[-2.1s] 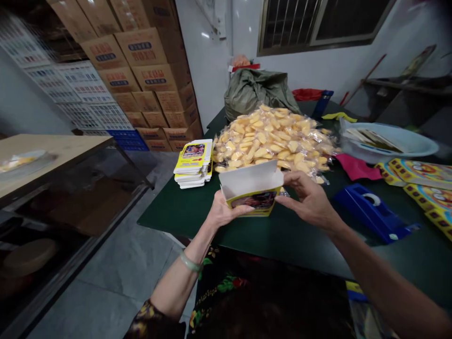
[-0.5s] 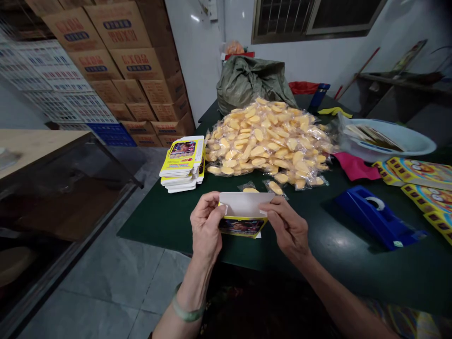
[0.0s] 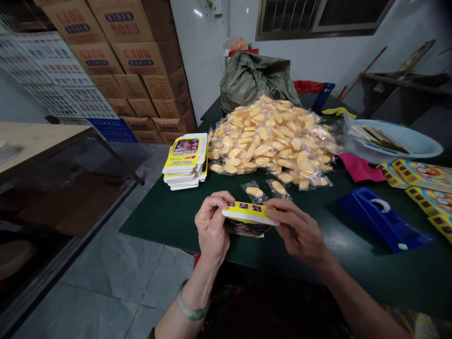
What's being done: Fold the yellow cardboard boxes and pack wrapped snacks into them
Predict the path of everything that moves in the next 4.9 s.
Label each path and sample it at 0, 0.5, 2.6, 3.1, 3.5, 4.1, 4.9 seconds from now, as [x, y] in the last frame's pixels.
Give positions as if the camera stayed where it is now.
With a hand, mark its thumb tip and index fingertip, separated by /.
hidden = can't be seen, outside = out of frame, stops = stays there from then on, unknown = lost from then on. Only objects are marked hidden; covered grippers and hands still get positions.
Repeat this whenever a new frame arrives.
left hand: [228, 206]/[226, 211] [234, 213]/[239, 212] [245, 217]/[237, 205] [250, 215]/[244, 204] [248, 219]/[244, 216] [252, 224]/[237, 220] [241, 222]/[233, 211]

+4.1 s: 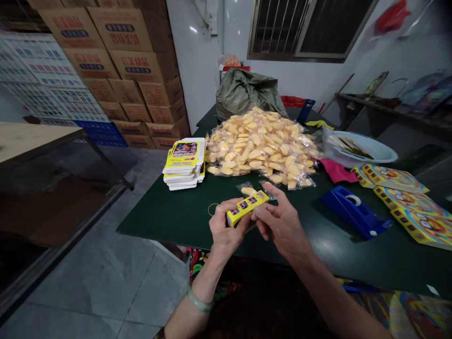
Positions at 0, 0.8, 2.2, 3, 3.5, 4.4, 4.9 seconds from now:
yellow printed cardboard box: [247, 210] [242, 208] [223, 224] [231, 200] [244, 204] [241, 211] [213, 197]
clear-wrapped yellow snack: [271, 187] [271, 187] [271, 187] [279, 169] [268, 185] hidden hidden
left hand: [250, 213]/[237, 208] [240, 212]/[233, 202] [222, 229]/[223, 210] [234, 216]/[221, 184] [248, 221]/[238, 189] [247, 225]/[239, 194] [219, 213]/[195, 189]
right hand: [254, 208]/[262, 186] [243, 210]/[246, 204] unknown

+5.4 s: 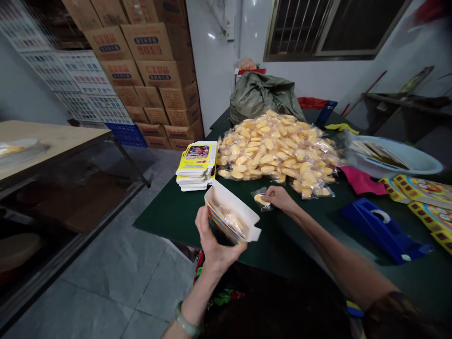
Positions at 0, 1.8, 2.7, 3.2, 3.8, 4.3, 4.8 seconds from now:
yellow printed cardboard box: [230, 218] [247, 208] [264, 204] [251, 205] [246, 202] [250, 204] [239, 212]
clear-wrapped yellow snack: hidden hidden [302, 169] [260, 183] hidden hidden hidden
clear-wrapped yellow snack: hidden hidden hidden hidden [280, 167] [262, 191] hidden
left hand: [243, 231]/[209, 206] [254, 222]/[233, 197] [268, 219]/[250, 193] [258, 219]/[240, 196] [250, 217]/[233, 195] [257, 219]/[236, 199] [247, 219]/[217, 198]

